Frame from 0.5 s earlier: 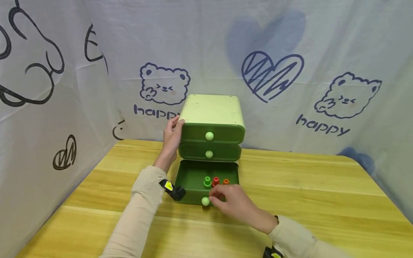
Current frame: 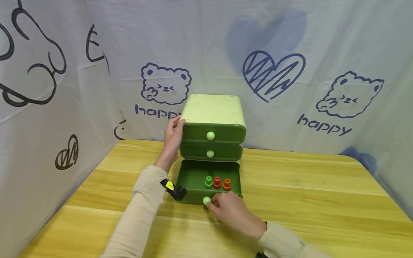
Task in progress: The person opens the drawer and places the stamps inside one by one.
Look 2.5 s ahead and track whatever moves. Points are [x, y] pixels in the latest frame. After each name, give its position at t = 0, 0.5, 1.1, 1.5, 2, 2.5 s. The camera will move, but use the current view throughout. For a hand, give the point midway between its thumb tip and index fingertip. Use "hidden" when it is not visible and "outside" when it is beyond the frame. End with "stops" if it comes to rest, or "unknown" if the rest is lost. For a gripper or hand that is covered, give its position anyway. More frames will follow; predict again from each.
green bottom drawer with round knob: [208, 188] [208, 187] [209, 181] [210, 175] [210, 169] [210, 167]
right hand: [207, 202] [207, 204] [208, 195] [207, 186] [208, 175] [208, 173]

